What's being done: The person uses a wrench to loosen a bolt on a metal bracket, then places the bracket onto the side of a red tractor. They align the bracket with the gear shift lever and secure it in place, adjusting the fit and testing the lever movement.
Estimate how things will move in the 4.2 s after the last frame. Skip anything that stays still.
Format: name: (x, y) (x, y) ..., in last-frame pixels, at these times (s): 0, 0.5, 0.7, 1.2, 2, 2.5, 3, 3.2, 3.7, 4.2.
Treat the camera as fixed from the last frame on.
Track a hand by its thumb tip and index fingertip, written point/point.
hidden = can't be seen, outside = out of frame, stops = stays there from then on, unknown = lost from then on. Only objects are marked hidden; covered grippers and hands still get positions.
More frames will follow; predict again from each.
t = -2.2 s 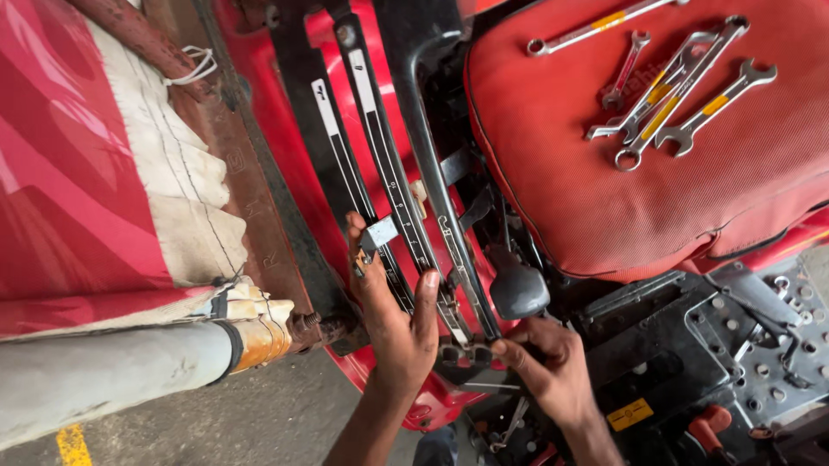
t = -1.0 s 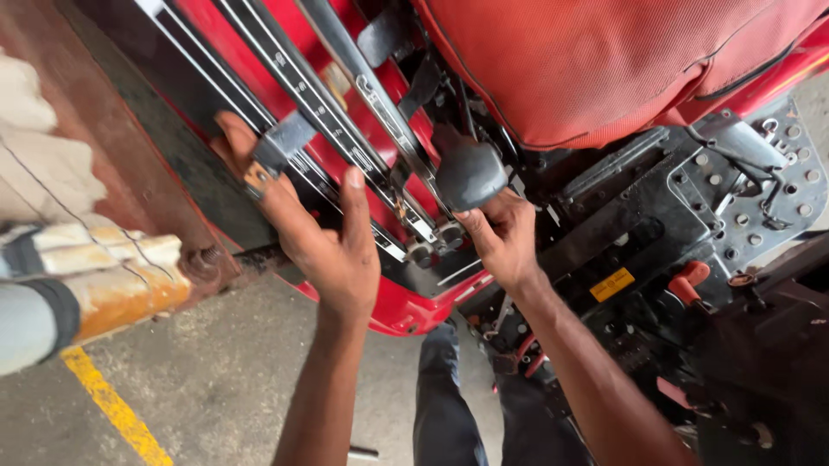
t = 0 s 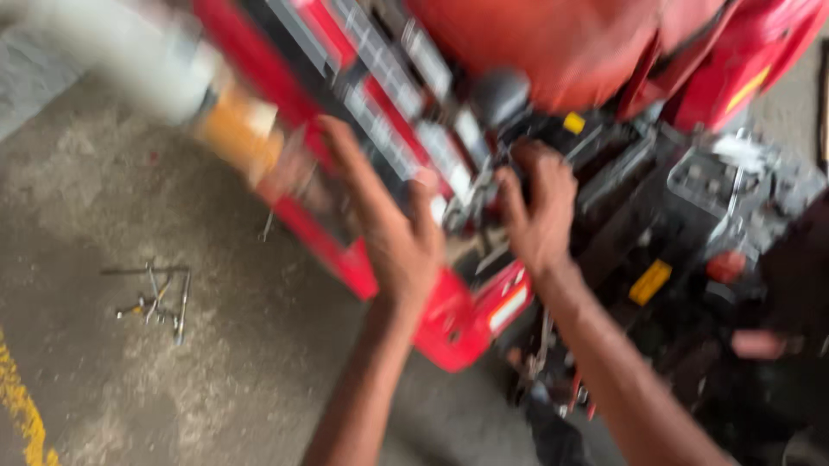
black slotted lever guide bracket: (382, 78) (416, 159) (416, 159) hidden hidden hidden hidden hidden hidden hidden
left hand: (425, 172)/(328, 132) (297, 456)/(300, 441) (241, 394)/(254, 369) outside/(6, 286) outside outside outside outside outside outside
right hand: (500, 176)/(519, 155) outside/(301, 441) outside outside outside outside outside outside outside outside

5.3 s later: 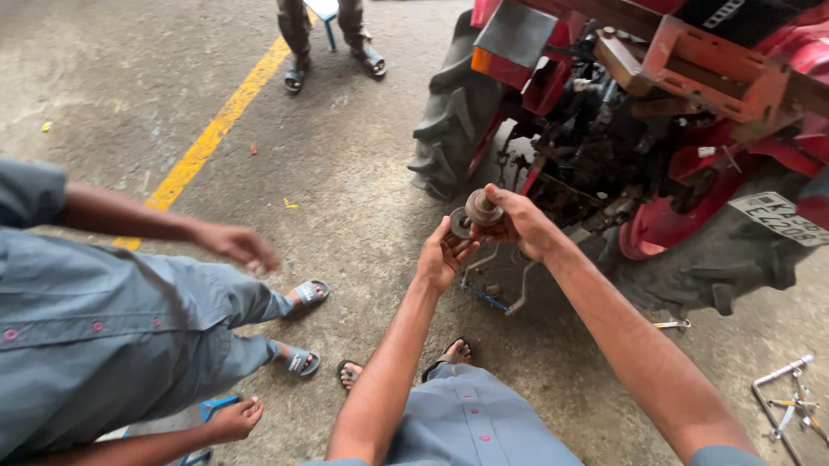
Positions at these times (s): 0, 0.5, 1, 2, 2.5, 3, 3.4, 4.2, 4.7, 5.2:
small metal ring spacer: (461, 223) (448, 227) (428, 206) (419, 197) (407, 214) (379, 234) (353, 230) (331, 188) (331, 188) hidden
round metal pulley with shaft: (484, 207) (474, 207) (515, 198) (514, 227) (443, 247) (501, 171) (496, 154) (388, 225) (384, 212) (544, 173)
left hand: (445, 211)/(466, 216) (429, 215)/(449, 216) (414, 198)/(428, 198) (402, 197)/(415, 192) (385, 216)/(407, 203) (359, 224)/(377, 215) (337, 220)/(351, 209) (323, 283)/(336, 281) (365, 292)/(378, 292) (558, 337)/(581, 351)
right hand: (493, 184)/(475, 206) (486, 186)/(464, 200) (542, 177)/(504, 190) (525, 210)/(495, 199) (453, 228)/(419, 221) (525, 147)/(497, 169) (522, 123)/(495, 157) (407, 205)/(378, 203) (408, 234)/(393, 197) (614, 350)/(592, 325)

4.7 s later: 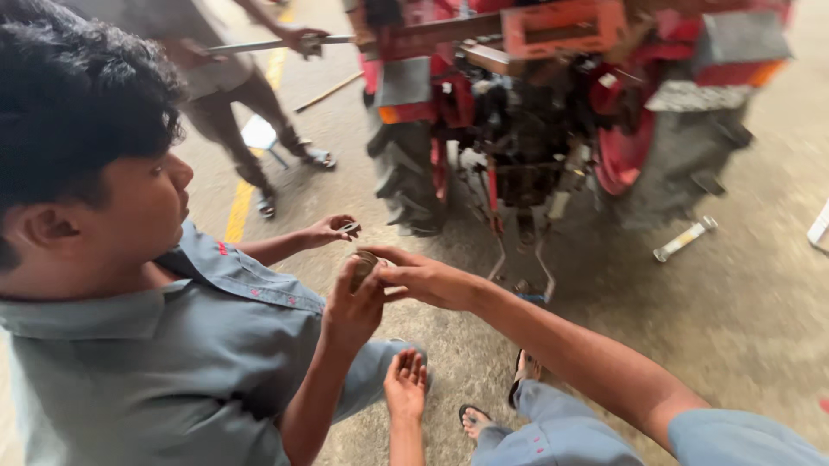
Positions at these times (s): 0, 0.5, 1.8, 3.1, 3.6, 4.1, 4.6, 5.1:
round metal pulley with shaft: (364, 268) (468, 171) hidden hidden hidden hidden hidden hidden
left hand: (393, 344)/(404, 338) (567, 290)/(592, 292) outside (627, 20)/(618, 29) (592, 66)/(587, 71) (592, 68)/(590, 70) (609, 48)/(610, 46) outside
right hand: (387, 273)/(365, 253) (610, 274)/(584, 265) outside outside (598, 18)/(593, 25) (591, 27)/(586, 33) (616, 16)/(612, 23) outside

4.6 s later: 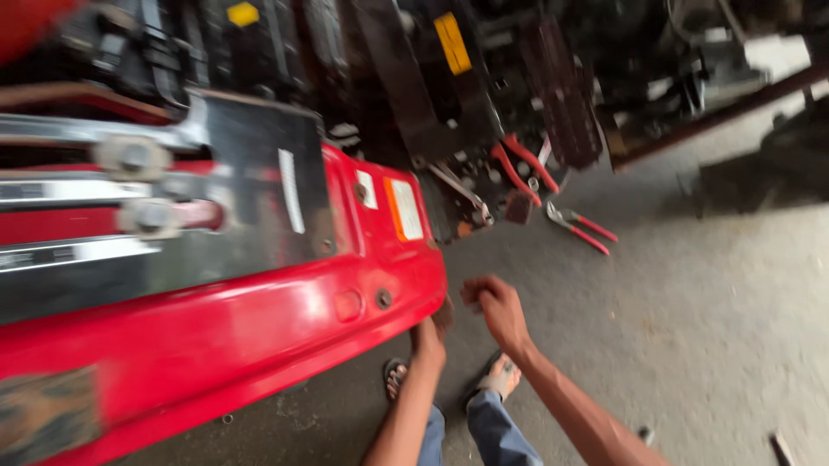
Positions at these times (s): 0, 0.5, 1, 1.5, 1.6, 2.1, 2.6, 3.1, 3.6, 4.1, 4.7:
black slotted lever guide bracket: (104, 201) (104, 201) outside (46, 356) (68, 357) (97, 330) (104, 319) (157, 309) (152, 313) (126, 315) (74, 306)
left hand: (426, 287)/(436, 290) (453, 243)/(459, 236) (322, 188)/(322, 167) outside outside outside outside unknown
right hand: (480, 292)/(465, 284) (475, 171)/(467, 152) (233, 142)/(209, 95) (258, 155)/(260, 128) (251, 146)/(268, 137) (266, 151)/(282, 161) (239, 102)/(273, 113) (282, 128)/(303, 138) (273, 134)/(297, 143) (223, 115)/(255, 130) (283, 151)/(313, 159)

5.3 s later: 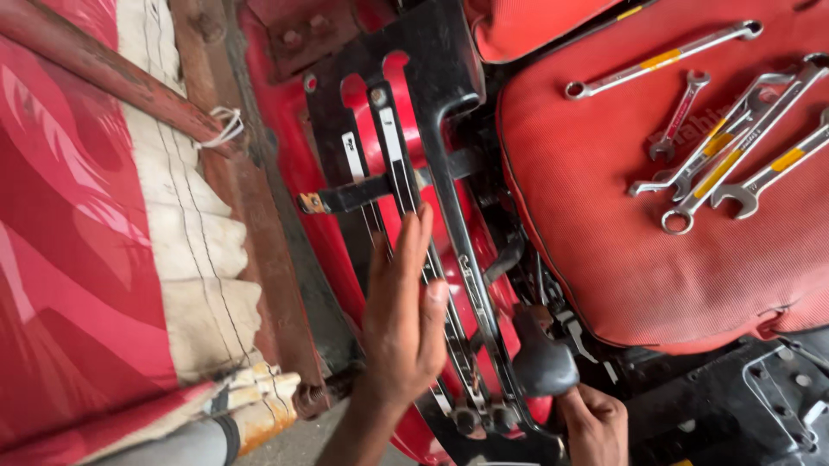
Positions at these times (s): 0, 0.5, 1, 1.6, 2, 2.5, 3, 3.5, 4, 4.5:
black slotted lever guide bracket: (412, 214) (422, 211) (429, 223) (428, 208) (442, 219) (451, 247) (435, 206) (435, 211) (450, 241) (451, 228)
bent flat metal lever with rusty tip: (352, 195) (352, 195) (352, 195) (352, 195) (352, 195) (352, 195) (352, 195) (384, 233) (405, 291) (397, 275)
left hand: (436, 274)/(408, 208) (478, 295)/(462, 211) (431, 276)/(411, 230) (473, 296)/(469, 190) (592, 298)/(581, 194) (500, 286)/(555, 230) (409, 311)/(373, 266) (340, 246)/(355, 231) (393, 319)/(379, 289) (423, 285)/(385, 233)
right hand: (565, 378)/(565, 410) (567, 343)/(553, 358) (555, 362)/(547, 375) (580, 376)/(576, 378) (554, 342)/(544, 343) (574, 385)/(571, 414) (547, 333)/(541, 337) (582, 362)/(560, 354) (592, 377)/(562, 371) (586, 358)/(568, 383)

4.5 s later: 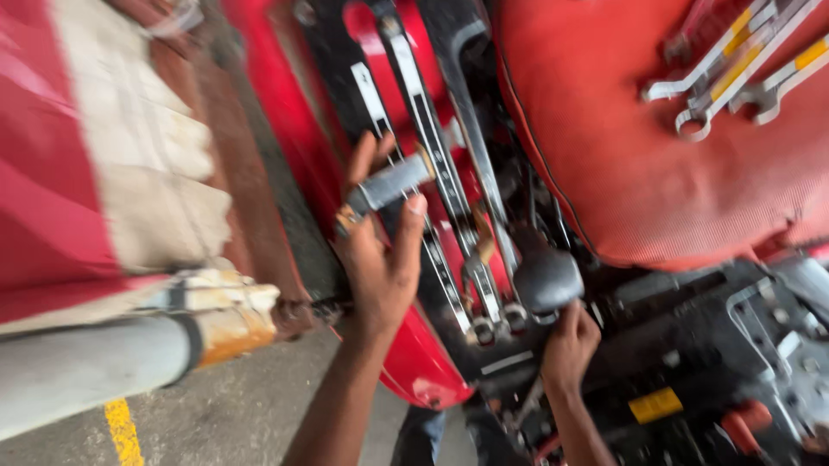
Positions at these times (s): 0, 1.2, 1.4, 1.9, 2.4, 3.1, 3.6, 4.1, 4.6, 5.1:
black slotted lever guide bracket: (440, 168) (437, 163) (438, 165) (431, 167) (427, 164) (427, 170) (429, 172) (407, 168) (390, 164) (408, 191)
bent flat metal lever with rusty tip: (386, 186) (401, 181) (404, 186) (422, 269) (444, 294) (442, 308) stops
left hand: (415, 200)/(372, 146) (386, 189)/(388, 182) (386, 196)/(384, 185) (424, 280)/(422, 270) (441, 313)/(440, 305) (442, 310)/(428, 275) (448, 305)/(432, 265) (442, 323)/(434, 289) (441, 320)/(439, 293) (443, 338)/(447, 309)
right hand: (576, 296)/(557, 322) (515, 300)/(518, 293) (512, 294)/(519, 290) (528, 291)/(524, 291) (522, 277)/(520, 271) (511, 258)/(510, 235) (558, 277)/(542, 279) (564, 298)/(528, 294) (560, 294)/(523, 287) (565, 305)/(533, 300)

